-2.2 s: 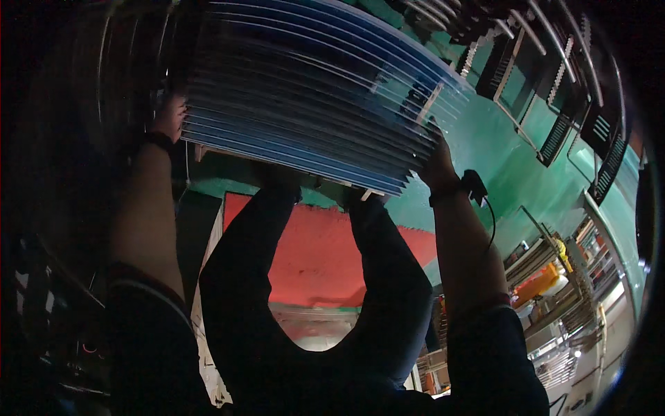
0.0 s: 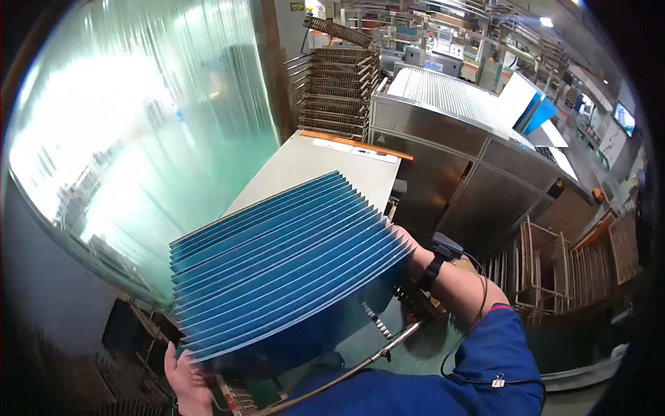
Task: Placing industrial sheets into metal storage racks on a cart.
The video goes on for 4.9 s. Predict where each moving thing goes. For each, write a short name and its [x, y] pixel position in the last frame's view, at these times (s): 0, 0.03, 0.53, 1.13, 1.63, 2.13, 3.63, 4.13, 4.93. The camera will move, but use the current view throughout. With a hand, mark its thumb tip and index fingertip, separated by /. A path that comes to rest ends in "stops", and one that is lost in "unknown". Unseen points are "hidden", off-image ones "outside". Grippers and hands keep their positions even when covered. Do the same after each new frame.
metal rack loaded with blue sheets: [291, 281] [293, 271] [293, 207] [300, 193] [308, 200] [288, 222] [317, 168] stops
left hand: [169, 343]/[196, 338] [170, 332]/[198, 328] [218, 270]/[232, 264] [265, 246]/[259, 245] [263, 240]/[255, 250] [235, 233]/[206, 262] [319, 196]/[301, 192] [348, 176]/[336, 178] [336, 174]/[320, 181]
right hand: [376, 228]/[368, 233] [375, 224]/[367, 228] [372, 130]/[372, 133] [429, 104]/[427, 99] [424, 102]/[416, 95] [422, 99]/[414, 94] [416, 100]/[406, 92] [420, 100]/[409, 92] [420, 106]/[412, 94]

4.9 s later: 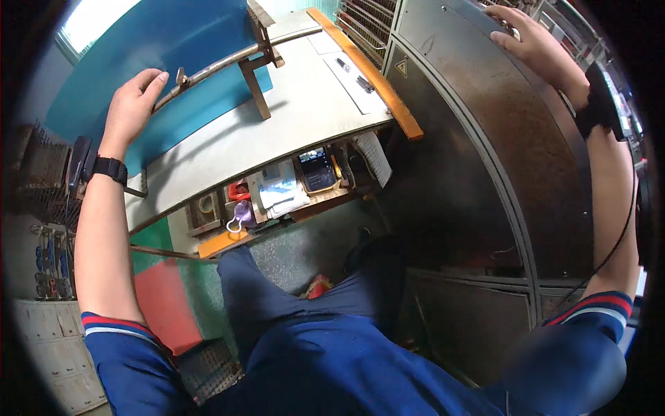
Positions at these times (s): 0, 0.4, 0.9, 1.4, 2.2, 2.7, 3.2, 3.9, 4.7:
pair of blue-backed printed sheets: hidden hidden hidden hidden hidden hidden hidden outside [69, 54]
left hand: [163, 75]/[158, 77] [166, 78]/[164, 74] [161, 92]/[165, 83] [171, 81]/[175, 80] [165, 81]/[169, 81] [152, 89]/[154, 88] [175, 107]/[166, 114] unknown
right hand: [499, 41]/[498, 15] [502, 36]/[491, 7] [481, 37]/[477, 13] unknown

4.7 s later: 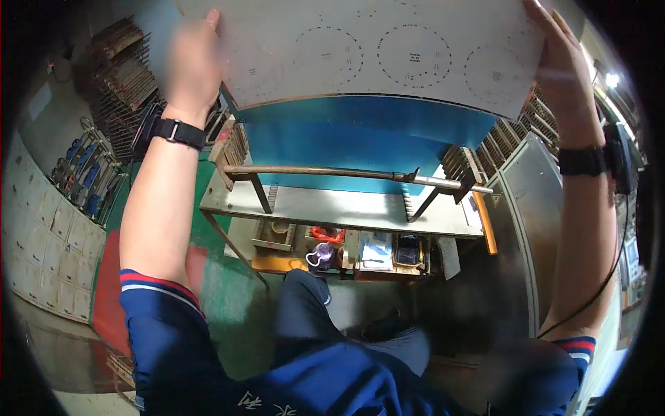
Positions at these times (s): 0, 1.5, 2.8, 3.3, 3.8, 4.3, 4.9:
pair of blue-backed printed sheets: [374, 52] hidden [349, 77] [335, 98] [325, 114] [352, 119] [352, 119]

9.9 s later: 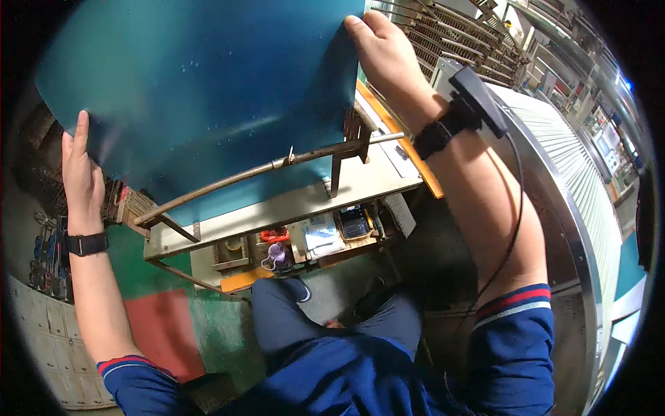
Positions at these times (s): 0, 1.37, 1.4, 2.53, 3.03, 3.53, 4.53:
pair of blue-backed printed sheets: [213, 88] [207, 83] [205, 84] hidden hidden [287, 116] [287, 116]
left hand: [84, 116]/[87, 107] [82, 139]/[76, 135] [82, 139]/[77, 134] unknown
right hand: [347, 21]/[348, 30] [379, 28]/[373, 39] [382, 25]/[371, 34] [285, 162]/[311, 159] [286, 156]/[296, 155] [306, 158]/[294, 149] unknown

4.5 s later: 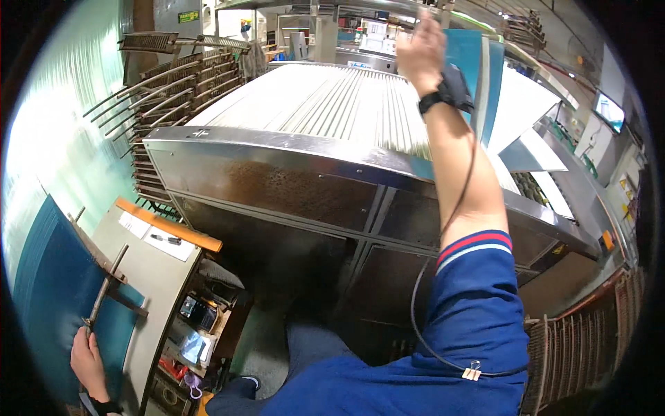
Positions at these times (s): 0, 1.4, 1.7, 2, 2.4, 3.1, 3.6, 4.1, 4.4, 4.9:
single blue-backed sheet: [457, 83] [461, 68] [381, 38] [76, 171] [34, 285] [44, 308] [63, 308] stops
left hand: [88, 338]/[81, 329] [88, 337]/[80, 332] [72, 329]/[66, 319] unknown
right hand: [402, 28]/[414, 11] [479, 77]/[479, 81] [452, 32]/[441, 30] [225, 11]/[194, 17] [54, 162]/[53, 166] [46, 221]/[50, 218] [76, 206]/[83, 206] [240, 106]/[241, 98] [235, 154]/[221, 133] [235, 159]/[219, 137]

